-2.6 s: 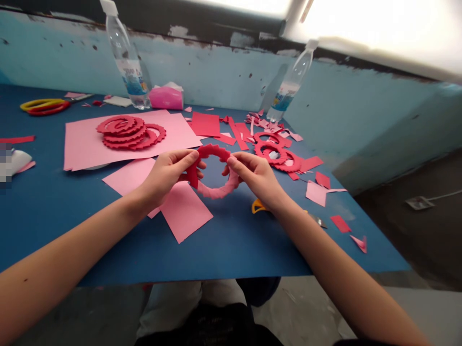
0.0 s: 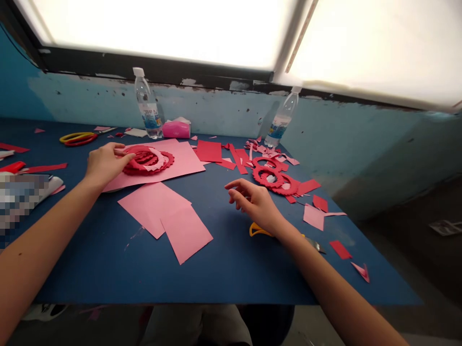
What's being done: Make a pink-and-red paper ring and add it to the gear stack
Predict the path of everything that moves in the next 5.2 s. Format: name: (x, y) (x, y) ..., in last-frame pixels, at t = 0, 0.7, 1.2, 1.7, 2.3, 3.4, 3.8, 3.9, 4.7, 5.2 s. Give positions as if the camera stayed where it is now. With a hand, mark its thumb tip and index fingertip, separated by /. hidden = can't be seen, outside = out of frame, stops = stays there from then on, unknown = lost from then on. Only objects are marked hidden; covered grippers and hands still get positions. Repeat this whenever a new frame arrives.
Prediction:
small pink paper square: (186, 232) (190, 233) (190, 229) (214, 206) (223, 206) (206, 199) (213, 199) (213, 200) (213, 202) (213, 205)
small pink paper square: hidden hidden hidden (193, 203) (192, 212) stops
left hand: (144, 153)/(132, 151) (191, 237)/(193, 211) (192, 225)/(200, 208) (214, 197)/(201, 197) (203, 198)/(205, 182) (214, 204)/(213, 193) (213, 203)/(210, 194) (212, 202)/(209, 194) (209, 199)/(209, 196) (208, 200)/(209, 202)
right hand: (230, 192)/(226, 191) (219, 209)/(217, 209) (217, 212)/(215, 210) (219, 201)/(224, 208) (222, 201)/(225, 204) (218, 204)/(220, 207) (219, 199)/(224, 195) (219, 200)/(224, 194) (219, 199)/(222, 201) (222, 202)/(221, 205)

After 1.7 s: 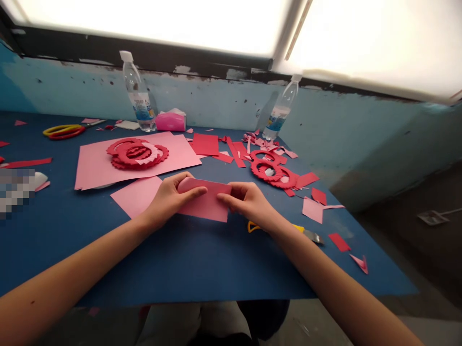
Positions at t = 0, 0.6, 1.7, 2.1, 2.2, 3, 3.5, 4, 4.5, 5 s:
small pink paper square: (211, 200) (220, 201) (201, 193) (209, 193) (209, 194) (209, 196) (209, 199) (211, 209) stops
small pink paper square: (188, 197) (187, 208) stops
left hand: (211, 191)/(197, 192) (199, 193)/(201, 176) (210, 198)/(209, 187) (209, 197)/(206, 187) (208, 196)/(206, 188) (205, 193)/(205, 190) (204, 195)/(205, 197) (205, 204)/(205, 207) (204, 203)/(207, 205) (196, 211)/(207, 212)
right hand: (216, 195)/(221, 202) (219, 195)/(222, 199) (214, 198)/(217, 201) (216, 193)/(221, 188) (216, 194)/(220, 188) (216, 193)/(219, 195) (219, 196)/(218, 199) (222, 204)/(221, 209) (222, 204)/(217, 205) (221, 210)/(215, 214)

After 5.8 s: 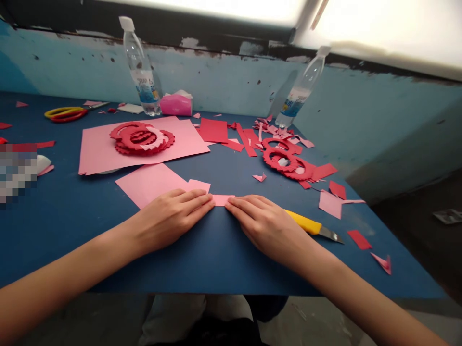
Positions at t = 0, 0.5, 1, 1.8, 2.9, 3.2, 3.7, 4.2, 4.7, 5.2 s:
small pink paper square: (221, 200) (213, 198) (207, 198) (227, 190) (233, 205) (229, 202) stops
left hand: (195, 208)/(214, 204) (184, 208)/(203, 204) (184, 202)/(193, 198) (218, 190)/(216, 190) (224, 193)/(227, 188) (225, 196)/(222, 187) (229, 200)/(229, 200) (232, 206)/(234, 200) (233, 206)/(234, 201) (229, 200)/(232, 197)
right hand: (241, 215)/(227, 206) (242, 210)/(233, 205) (232, 214)/(222, 207) (232, 197)/(235, 196) (239, 204)/(227, 204) (235, 208)/(227, 209) (231, 201)/(231, 209) (232, 202)/(237, 209) (232, 202)/(237, 209) (234, 200)/(234, 206)

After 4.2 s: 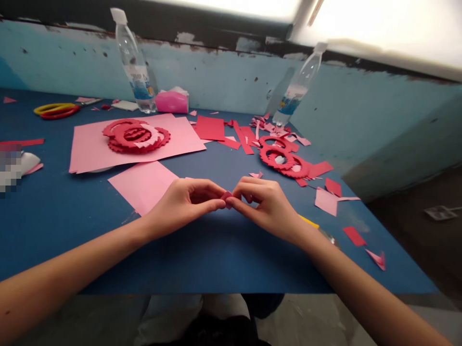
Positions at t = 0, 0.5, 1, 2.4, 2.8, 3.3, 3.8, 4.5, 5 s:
small pink paper square: (227, 199) (227, 200) (224, 197) (224, 197) (223, 195) (222, 190) (222, 188) (226, 190) (225, 191)
left hand: (228, 204)/(230, 198) (229, 204)/(230, 199) (225, 198)/(228, 195) (223, 196)/(221, 198) (225, 192)/(221, 195) (223, 187)/(216, 194) (224, 185)/(215, 194) (225, 190)/(217, 197) (227, 191)/(219, 195)
right hand: (228, 200)/(233, 207) (228, 200)/(233, 207) (230, 198)/(230, 204) (225, 197)/(230, 201) (227, 192)/(228, 199) (232, 187)/(230, 197) (230, 195)/(229, 196) (236, 192)/(237, 198) (231, 193)/(237, 200)

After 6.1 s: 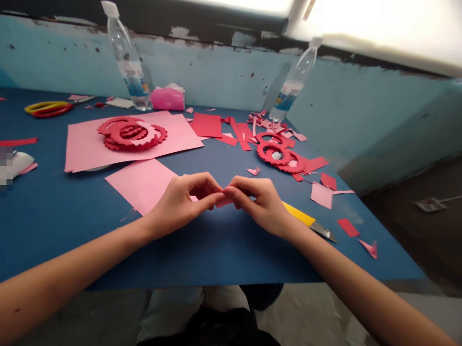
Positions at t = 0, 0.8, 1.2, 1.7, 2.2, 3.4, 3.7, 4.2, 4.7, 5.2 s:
small pink paper square: (224, 197) (224, 191) (225, 192) (227, 197) (226, 189) (224, 191) (221, 205) (218, 191) stops
left hand: (228, 197)/(221, 199) (230, 196)/(220, 199) (229, 195)/(220, 199) (225, 193)/(219, 202) (222, 187)/(216, 194) (220, 193)/(223, 186) (225, 207)/(221, 206) (222, 190)/(211, 190) (224, 185)/(215, 191) (222, 183)/(213, 191)
right hand: (225, 189)/(229, 205) (229, 186)/(236, 202) (228, 189)/(239, 204) (232, 187)/(243, 208) (227, 192)/(237, 207) (235, 192)/(236, 202) (232, 194)/(236, 204) (227, 192)/(232, 198) (229, 188)/(229, 188) (229, 190)/(222, 193)

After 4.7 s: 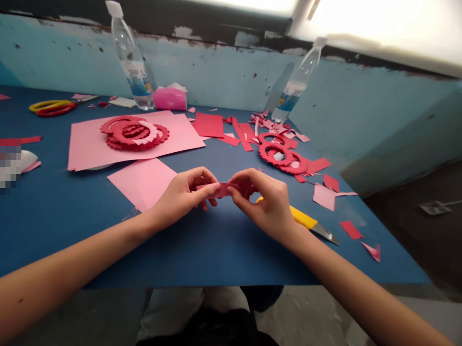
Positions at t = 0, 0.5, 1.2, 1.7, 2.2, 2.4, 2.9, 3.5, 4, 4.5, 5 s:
small pink paper square: (219, 189) (217, 191) (214, 191) (214, 193) (216, 194) (218, 198) (218, 196) (216, 192) (222, 194) (225, 198) (228, 198)
left hand: (226, 185)/(217, 191) (223, 183)/(214, 191) (220, 180)/(216, 191) (224, 187)/(217, 192) (224, 187)/(217, 191) (224, 191)/(219, 194) (225, 189)/(219, 193) (221, 184)/(213, 188) (223, 191)/(220, 190) (222, 191)/(221, 189) (214, 193)/(222, 195)
right hand: (231, 188)/(231, 188) (231, 190)/(224, 193) (226, 194)/(222, 193) (225, 197)/(222, 196) (226, 193)/(224, 193) (223, 194)/(226, 200) (222, 194)/(229, 204) (224, 198)/(226, 202) (228, 193)/(230, 200) (228, 192)/(228, 201) (228, 188)/(232, 197)

